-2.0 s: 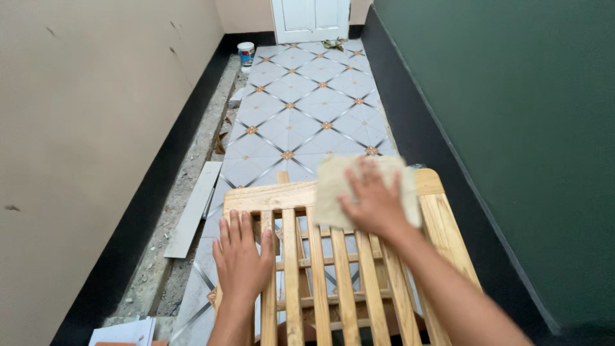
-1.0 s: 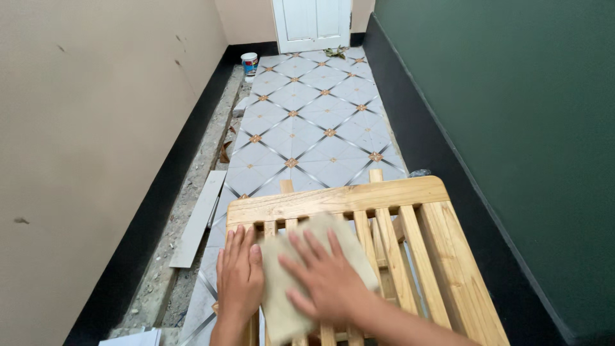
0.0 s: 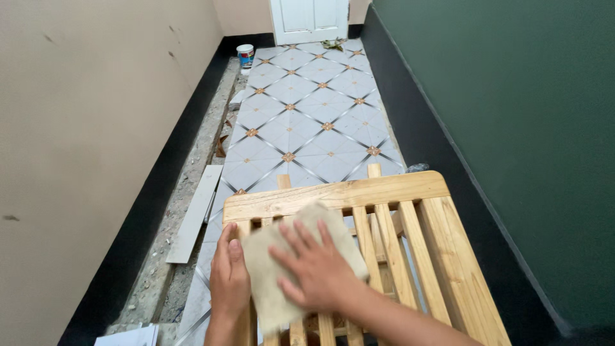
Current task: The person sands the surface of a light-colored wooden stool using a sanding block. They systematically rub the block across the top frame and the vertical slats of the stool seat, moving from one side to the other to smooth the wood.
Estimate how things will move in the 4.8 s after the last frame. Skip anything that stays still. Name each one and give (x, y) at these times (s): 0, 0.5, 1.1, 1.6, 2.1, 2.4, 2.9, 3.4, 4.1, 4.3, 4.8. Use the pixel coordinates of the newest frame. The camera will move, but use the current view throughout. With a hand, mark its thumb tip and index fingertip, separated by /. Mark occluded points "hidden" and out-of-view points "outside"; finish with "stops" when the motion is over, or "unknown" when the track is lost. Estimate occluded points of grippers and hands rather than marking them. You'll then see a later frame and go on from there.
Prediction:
beige sanding sheet: (302, 267) (439, 274) (351, 336) (411, 260) (258, 219) (263, 290) (427, 320) (282, 270) (461, 324) (421, 300) (320, 204)
left hand: (236, 241)/(232, 225) (248, 243)/(243, 229) (246, 245)/(240, 229) (237, 243)/(230, 226) (180, 239)/(189, 226) (186, 228)/(209, 220) (211, 247)/(222, 234) (191, 249)/(229, 242) (238, 261)/(227, 248) (232, 261)/(224, 248) (231, 264)/(230, 247)
right hand: (282, 282)/(274, 246) (410, 279)/(407, 242) outside/(319, 343) (386, 265)/(387, 227) (234, 229)/(236, 200) (239, 327)/(230, 291) (414, 335)/(408, 299) (260, 295)/(258, 255) outside/(433, 317) (394, 320)/(388, 278) (297, 216)/(297, 190)

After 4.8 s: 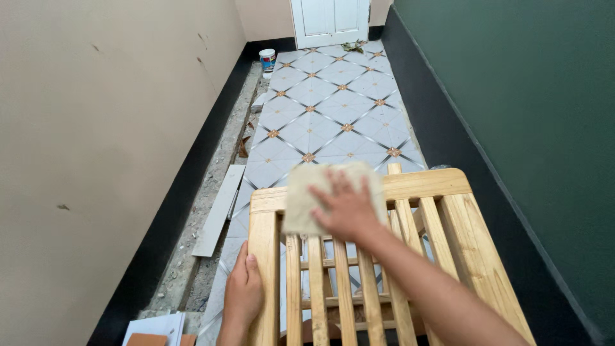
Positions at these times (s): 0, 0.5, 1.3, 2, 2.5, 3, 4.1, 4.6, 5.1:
beige sanding sheet: (335, 199) (468, 250) (268, 243) (446, 326) (367, 273) (277, 206) (330, 268) (320, 332) (456, 290)
left hand: (250, 255)/(248, 240) (246, 254)/(242, 240) (198, 269)/(205, 252) (311, 319)/(288, 284) unknown
right hand: (313, 211)/(312, 185) (444, 263)/(441, 226) (248, 263)/(241, 231) outside/(427, 320) (345, 292)/(335, 254) (259, 219)/(259, 194) (311, 287)/(310, 249) outside/(338, 321) (432, 305)/(432, 267)

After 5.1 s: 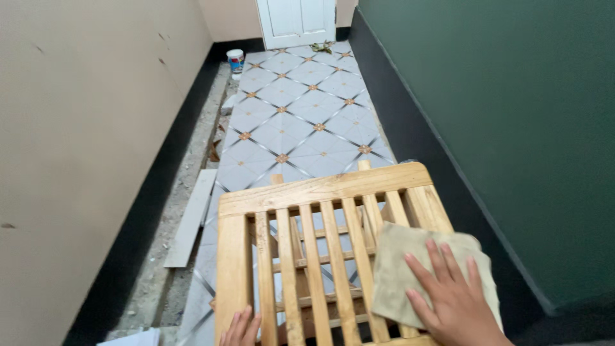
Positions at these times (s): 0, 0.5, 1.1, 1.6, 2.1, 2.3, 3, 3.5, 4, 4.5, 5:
beige sanding sheet: (434, 280) (261, 261) (421, 202) (458, 287) (323, 224) (351, 308) (336, 247) (438, 251) (360, 306) (405, 235) (428, 299)
left hand: (269, 330)/(254, 309) (257, 336)/(243, 313) (273, 307)/(236, 283) (280, 226)/(250, 205) (246, 221)/(238, 205) (263, 229)/(243, 209) (264, 224)/(248, 206) (264, 226)/(249, 209) (267, 225)/(254, 207) (271, 227)/(261, 210) (272, 229)/(263, 213)
right hand: (413, 296)/(411, 259) (243, 276)/(234, 246) (398, 213)/(399, 186) (437, 292)/(434, 254) (307, 242)/(304, 213) (338, 339)/(323, 310) (322, 261)/(317, 230) (420, 265)/(415, 229) (347, 328)/(334, 293) (384, 250)/(382, 216) (404, 319)/(395, 278)

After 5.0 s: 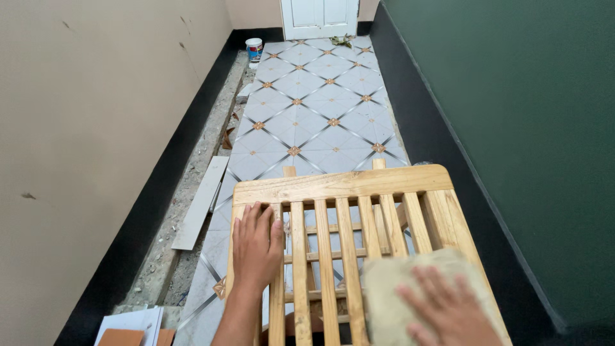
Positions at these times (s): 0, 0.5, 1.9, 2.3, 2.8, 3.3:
beige sanding sheet: (432, 303) (378, 185) (272, 230) (273, 222) (295, 285) (313, 204)
left hand: (277, 223)/(269, 207) (275, 222)/(266, 206) (281, 224)/(271, 201) (306, 213)/(286, 187) (326, 288)/(316, 247) (343, 197)/(323, 172)
right hand: (406, 321)/(399, 279) (356, 190)/(360, 165) (271, 249)/(262, 212) (385, 219)/(383, 194) (423, 209)/(425, 188) (425, 211)/(427, 191)

